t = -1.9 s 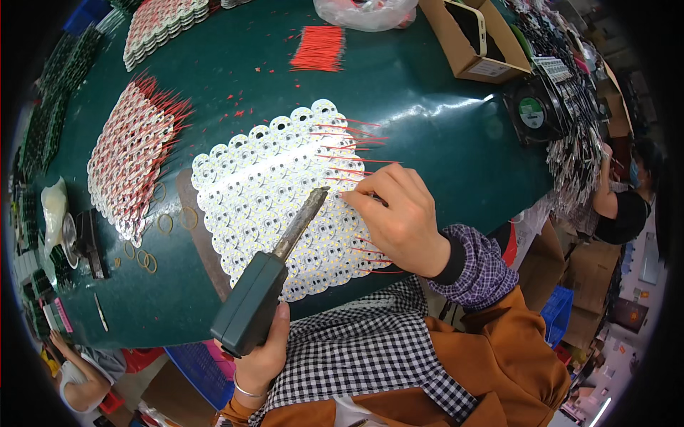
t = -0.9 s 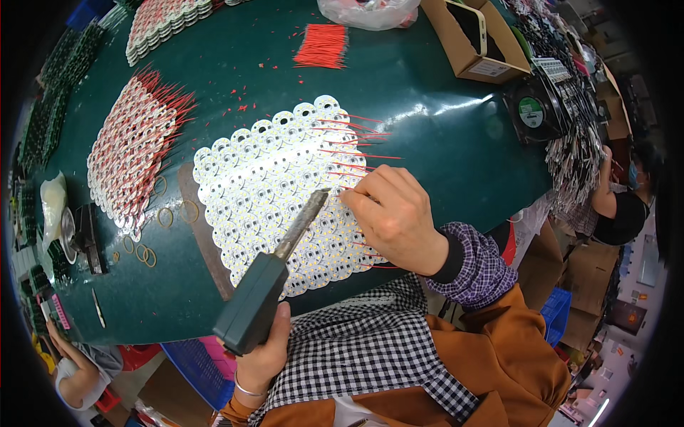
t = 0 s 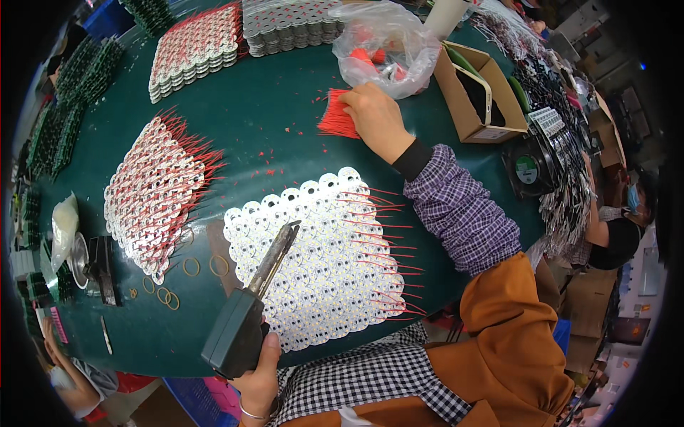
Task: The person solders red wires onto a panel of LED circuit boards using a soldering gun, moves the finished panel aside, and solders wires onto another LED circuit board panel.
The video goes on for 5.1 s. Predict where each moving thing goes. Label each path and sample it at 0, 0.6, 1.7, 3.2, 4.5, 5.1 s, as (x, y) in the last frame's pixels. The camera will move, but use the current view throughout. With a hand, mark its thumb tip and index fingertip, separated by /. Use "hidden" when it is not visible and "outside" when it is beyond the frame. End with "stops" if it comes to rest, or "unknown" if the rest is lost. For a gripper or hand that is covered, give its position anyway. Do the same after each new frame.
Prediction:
dark green soldering gun: (242, 317) (242, 318) (237, 325) (303, 336) (306, 336) (292, 344)
left hand: (273, 338)/(250, 317) (274, 339)/(250, 318) (269, 343)/(242, 322) (320, 359)/(309, 341) (321, 354)/(313, 345) (313, 361)/(302, 349)
right hand: (346, 109)/(344, 101) (348, 103)/(344, 98) (363, 124)/(360, 124) (386, 284)/(381, 271) stops

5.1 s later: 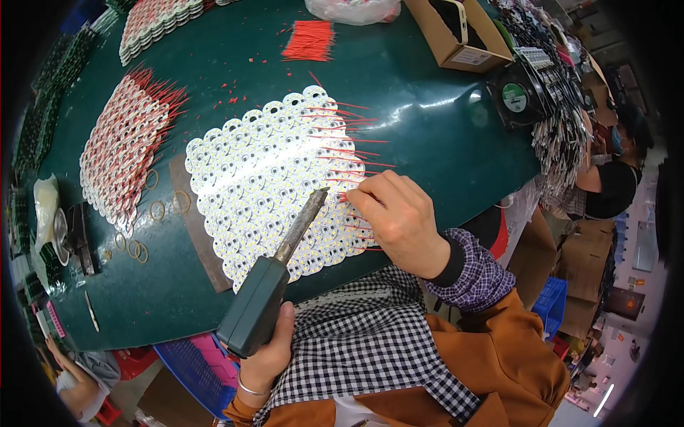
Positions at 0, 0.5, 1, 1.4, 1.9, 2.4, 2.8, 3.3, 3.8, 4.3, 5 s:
dark green soldering gun: (263, 288) (269, 290) (274, 287) (260, 294) (251, 294) (263, 288) (251, 299) (250, 301) (258, 298) stops
small bunch of red wires: (343, 196) (338, 206) (338, 206) (339, 206) (322, 206) (322, 205) (321, 204) (318, 214) stops
left hand: (288, 307)/(275, 294) (289, 316)/(273, 291) (292, 309)/(281, 296) (285, 317)/(268, 296) (275, 315)/(257, 292) (282, 307)/(271, 295) (276, 318)/(258, 297) (274, 321)/(254, 297) (276, 320)/(259, 298) stops
right hand: (364, 211)/(357, 197) (365, 216)/(350, 204) (366, 215)/(350, 204) (365, 215)/(350, 203) (346, 214)/(333, 203) (346, 218)/(337, 205) (344, 216)/(335, 203) (343, 221)/(333, 213) (340, 225)/(333, 213) (347, 220)/(330, 211) (345, 221)/(329, 212)

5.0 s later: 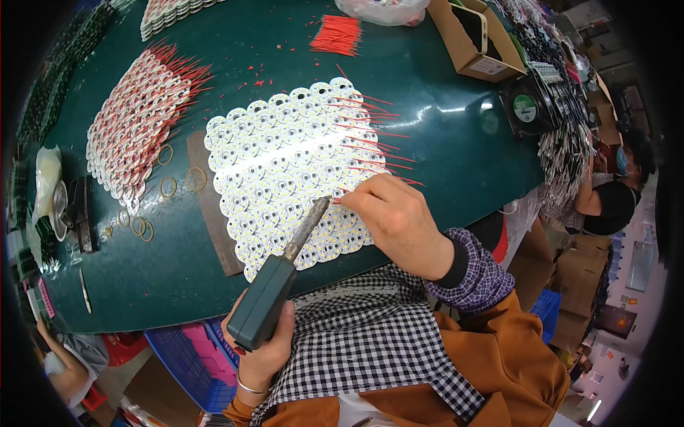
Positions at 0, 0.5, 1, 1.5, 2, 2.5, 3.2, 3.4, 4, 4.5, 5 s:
dark green soldering gun: (269, 286) (267, 289) (262, 299) (275, 296) (280, 294) (265, 306) (276, 305) (275, 304) (272, 312) (283, 312) (253, 320)
small bunch of red wires: (337, 201) (337, 200) (347, 211) (347, 213) (347, 213) (350, 216) (344, 222) (344, 222) (356, 231) stops
left hand: (286, 308)/(271, 286) (288, 307)/(274, 291) (284, 320)/(268, 296) (293, 320)/(279, 295) (296, 315)/(287, 303) (287, 323)/(272, 302) (292, 324)/(282, 311) (293, 322)/(282, 308) (292, 331)/(278, 309) (297, 331)/(289, 320) (280, 332)/(263, 313)
right hand: (363, 211)/(349, 201) (359, 210)/(348, 201) (372, 221)/(361, 211) (371, 229)/(361, 214) (372, 230)/(361, 214) (371, 230)/(363, 216) (367, 237)/(359, 223) (368, 237)/(359, 223) (375, 241)/(370, 232) (373, 243)/(370, 236) (376, 238)/(372, 232)

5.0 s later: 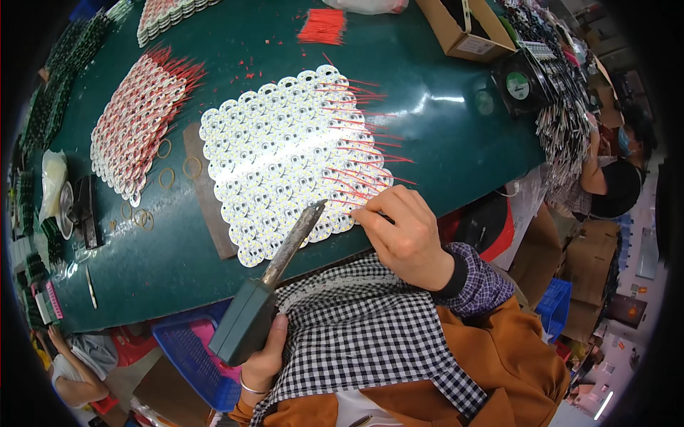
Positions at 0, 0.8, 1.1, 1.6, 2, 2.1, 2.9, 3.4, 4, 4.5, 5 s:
dark green soldering gun: (250, 307) (217, 280) (221, 279) (220, 281) (219, 288) (216, 295) (255, 309) (274, 307) (255, 317) (258, 310) (264, 307)
small bunch of red wires: hidden hidden hidden hidden hidden hidden (342, 224) (344, 228) (343, 227) (327, 226) (326, 227)
left hand: (277, 320)/(259, 300) (247, 292)/(221, 273) (250, 292)/(227, 273) (253, 295)/(233, 275) (249, 299)/(229, 281) (248, 306)/(227, 288) (279, 330)/(259, 305) (294, 324)/(281, 307) (283, 332)/(270, 316) (280, 328)/(266, 308) (284, 322)/(274, 313)
right hand: (369, 220)/(362, 213) (328, 39)/(328, 34) (332, 37)/(327, 33) (336, 33)/(330, 29) (343, 57)/(339, 58) (350, 60)/(344, 59) (366, 232)/(354, 222) (368, 239)/(357, 225) (369, 241)/(357, 226) (351, 234)/(340, 224) (352, 234)/(338, 223)

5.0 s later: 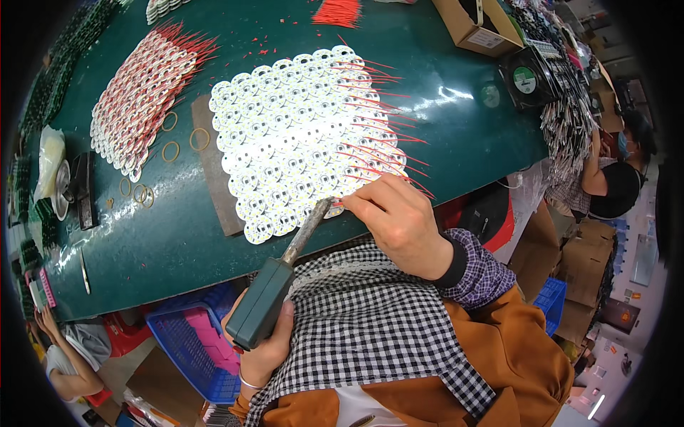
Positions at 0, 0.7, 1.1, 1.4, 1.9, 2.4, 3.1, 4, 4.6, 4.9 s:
dark green soldering gun: (268, 288) (258, 302) (263, 301) (265, 301) (267, 299) (262, 301) (262, 302) (251, 304) (257, 285) (261, 283)
small bunch of red wires: (338, 203) (336, 209) (333, 210) (333, 209) (334, 210) (333, 210) (334, 210) (336, 211) (325, 188) (326, 188)
left hand: (289, 305)/(278, 295) (281, 319)/(268, 297) (284, 317)/(271, 297) (283, 315)/(273, 300) (284, 316)/(275, 305) (283, 318)/(268, 297) (286, 318)/(270, 299) (275, 315)/(260, 298) (278, 301)/(264, 281) (280, 297)/(269, 285)
right hand: (364, 211)/(351, 199) (362, 218)/(351, 205) (360, 223)/(349, 210) (358, 222)/(349, 211) (357, 220)/(348, 211) (359, 219)/(349, 212) (360, 225)/(351, 214) (361, 223)/(353, 213) (352, 198)/(342, 190) (352, 198)/(342, 190)

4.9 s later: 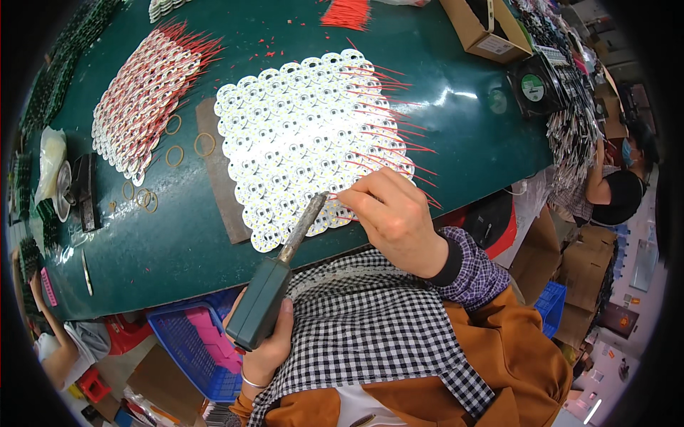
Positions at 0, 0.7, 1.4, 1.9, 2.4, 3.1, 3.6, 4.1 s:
dark green soldering gun: (266, 288) (263, 284) (269, 281) (239, 289) (208, 268) (207, 260) (195, 256) (88, 236)
left hand: (285, 303)/(275, 291) (285, 302)/(271, 279) (287, 295)/(277, 282) (268, 299)/(250, 278) (243, 280)/(208, 254) (240, 272)/(211, 249) (233, 266)/(198, 243) (126, 256)/(120, 226)
right hand: (360, 207)/(350, 199) (360, 190)/(355, 187) (361, 193)/(354, 188) (365, 190)/(359, 183) (357, 48)/(365, 47) (352, 28)/(348, 23) (353, 23)/(346, 19) (342, 39)/(342, 36)

